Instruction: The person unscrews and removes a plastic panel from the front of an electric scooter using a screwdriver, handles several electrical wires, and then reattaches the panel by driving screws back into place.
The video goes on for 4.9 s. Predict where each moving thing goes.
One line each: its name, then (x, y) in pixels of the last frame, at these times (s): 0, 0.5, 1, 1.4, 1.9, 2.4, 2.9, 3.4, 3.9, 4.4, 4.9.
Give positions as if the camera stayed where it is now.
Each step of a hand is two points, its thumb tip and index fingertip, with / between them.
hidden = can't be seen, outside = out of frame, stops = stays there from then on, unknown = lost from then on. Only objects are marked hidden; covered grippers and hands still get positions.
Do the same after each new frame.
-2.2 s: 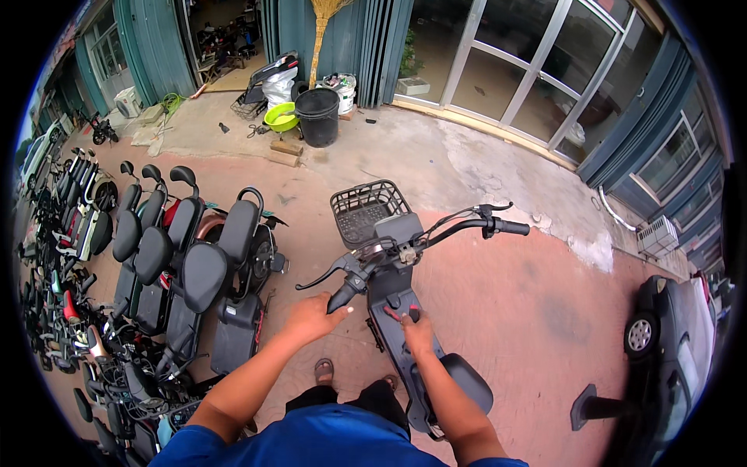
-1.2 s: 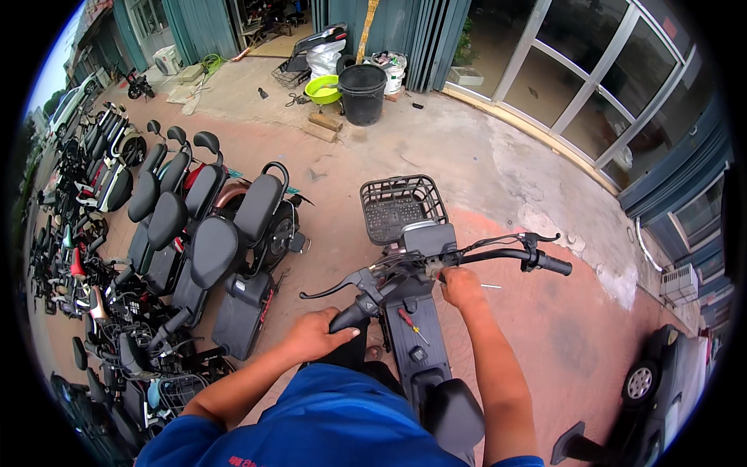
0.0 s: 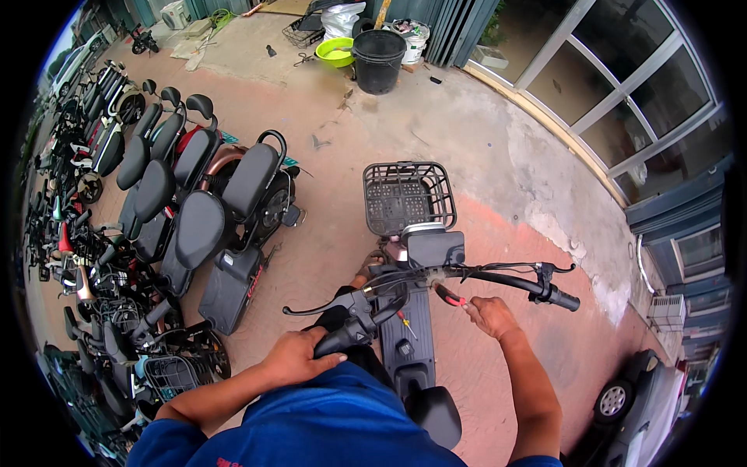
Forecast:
dark gray electric scooter with basket: (406, 304) (421, 299) (426, 298) (421, 305) (421, 305) (422, 304) (424, 298) (431, 288) (424, 297) (437, 292) (440, 295)
left hand: (344, 360)/(324, 346) (342, 362)/(323, 344) (338, 360)/(322, 343) (344, 355)/(325, 336) (346, 354)/(331, 335) (344, 354)/(328, 337) (344, 359)/(329, 338) (333, 368)/(339, 348) (316, 378)/(323, 348) (319, 352)/(310, 338) (323, 348)/(315, 329)
right hand: (465, 307)/(474, 312) (447, 318)/(440, 336) (422, 300)/(413, 300) (442, 295)/(453, 285) (443, 310)/(451, 292) (447, 294)/(445, 288) (460, 308)/(465, 301) (457, 319)/(468, 321) (423, 322)/(414, 341) (416, 304)/(397, 318) (416, 308)/(402, 315)

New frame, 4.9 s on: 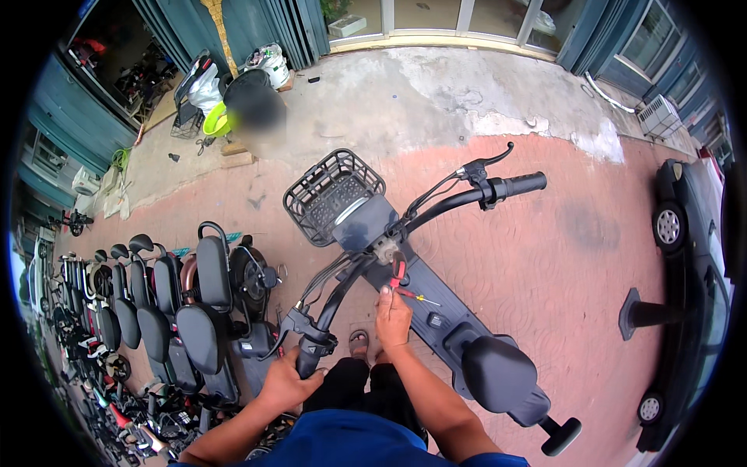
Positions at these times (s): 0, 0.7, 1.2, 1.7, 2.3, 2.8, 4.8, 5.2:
dark gray electric scooter with basket: (397, 264) (401, 259) (402, 257) (399, 266) (399, 283) (395, 290) (390, 279) (404, 271)
red T-handle hex key: (398, 276) (455, 302) (457, 312) stops
small black plastic cover with white lettering: (435, 321) (435, 321) (436, 319) (430, 301) (387, 252) (385, 249) (388, 254) (394, 249)
left hand: (321, 374)/(306, 362) (303, 384)/(297, 370) (283, 402)/(238, 376) (321, 380)/(308, 364) (339, 376)/(322, 355) (339, 381)/(322, 353) (327, 376)/(312, 352) (323, 378)/(310, 352)
right hand: (385, 290)/(381, 303) (449, 313)/(449, 318) (434, 320)/(453, 317) (419, 310)/(445, 294) (389, 268)/(404, 236) (389, 270)/(405, 237) (416, 256)/(405, 258) (382, 245)/(399, 249)

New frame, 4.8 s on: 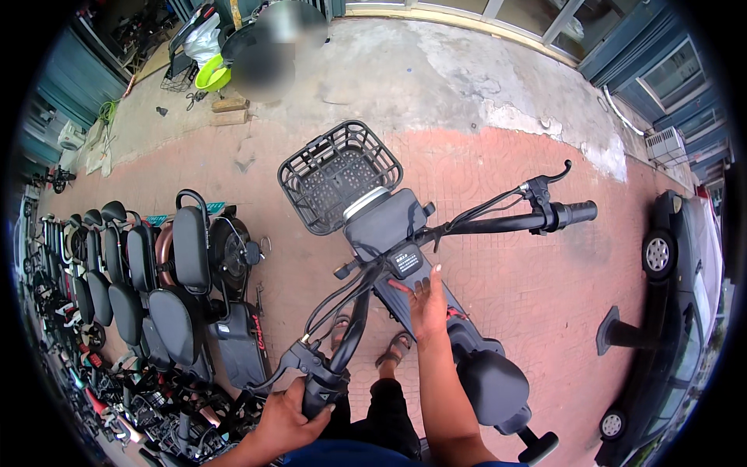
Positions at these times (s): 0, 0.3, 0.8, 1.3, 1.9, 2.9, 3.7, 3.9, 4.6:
dark gray electric scooter with basket: (394, 280) (411, 273) (411, 261) (402, 254) stops
red and yellow screwdriver: (404, 288) (404, 288) (404, 288) (404, 288) (411, 299) (427, 333) (426, 317) (431, 314) (447, 313)
left hand: (332, 407)/(314, 380) (324, 406)/(309, 376) (305, 403)/(301, 378) (304, 398)/(318, 401) (357, 389)/(348, 377) (383, 251)/(380, 249) (380, 252)/(380, 250) (384, 256)/(381, 253) (403, 275)/(404, 272)
right hand: (435, 265)/(418, 262) (398, 247)/(412, 249) (408, 273)/(424, 274) (412, 308)/(405, 313) (401, 296)/(401, 299) (412, 347)/(420, 330) (413, 330)/(423, 317) (415, 327)/(425, 316) (435, 319)/(422, 314)

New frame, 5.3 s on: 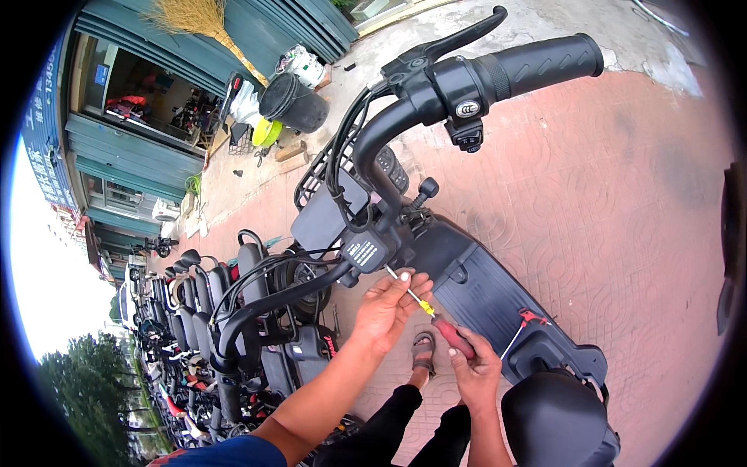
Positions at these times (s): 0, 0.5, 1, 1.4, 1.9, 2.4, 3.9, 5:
red T-handle hex key: (526, 319) (526, 319) (526, 319) (526, 319) (526, 319) (526, 319) (526, 319) (451, 352)
red and yellow screwdriver: (439, 321) (444, 316) (441, 318) (441, 317) (442, 317) (439, 318) (439, 316) (451, 363)
left hand: (404, 277)/(413, 272) (410, 279)/(422, 272) (408, 277)/(421, 270) (409, 275)/(421, 269) (407, 276)/(419, 273) (405, 272)/(421, 266) (367, 260)/(400, 270) (411, 388)/(412, 386)
right hand: (474, 336)/(461, 324) (476, 332)/(465, 322) (476, 335)/(460, 327) (478, 331)/(464, 325) (467, 338)/(463, 322) (475, 334)/(461, 321) (445, 331)/(454, 316) (443, 375)/(448, 378)

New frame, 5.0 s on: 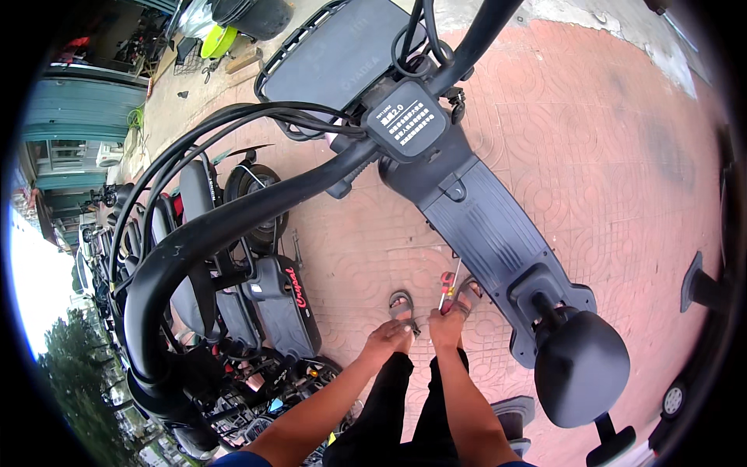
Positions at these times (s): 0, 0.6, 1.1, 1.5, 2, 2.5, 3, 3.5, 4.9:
red and yellow screwdriver: (449, 297) (392, 299) (345, 300) stops
left hand: (406, 329)/(404, 326) (352, 329)/(340, 325) (339, 386)/(333, 372) outside/(179, 442) (194, 309)/(159, 292) (159, 291)/(129, 254) (162, 301)/(132, 257) (158, 297)/(127, 252) (163, 260)/(159, 249)
right hand: (436, 310)/(442, 313) (400, 360)/(411, 344) (456, 384)/(465, 366) (482, 296)/(494, 266) (484, 115)/(485, 98) (468, 111)/(468, 107) (465, 104)/(465, 95) (463, 114)/(464, 102) (661, 89)/(678, 76)

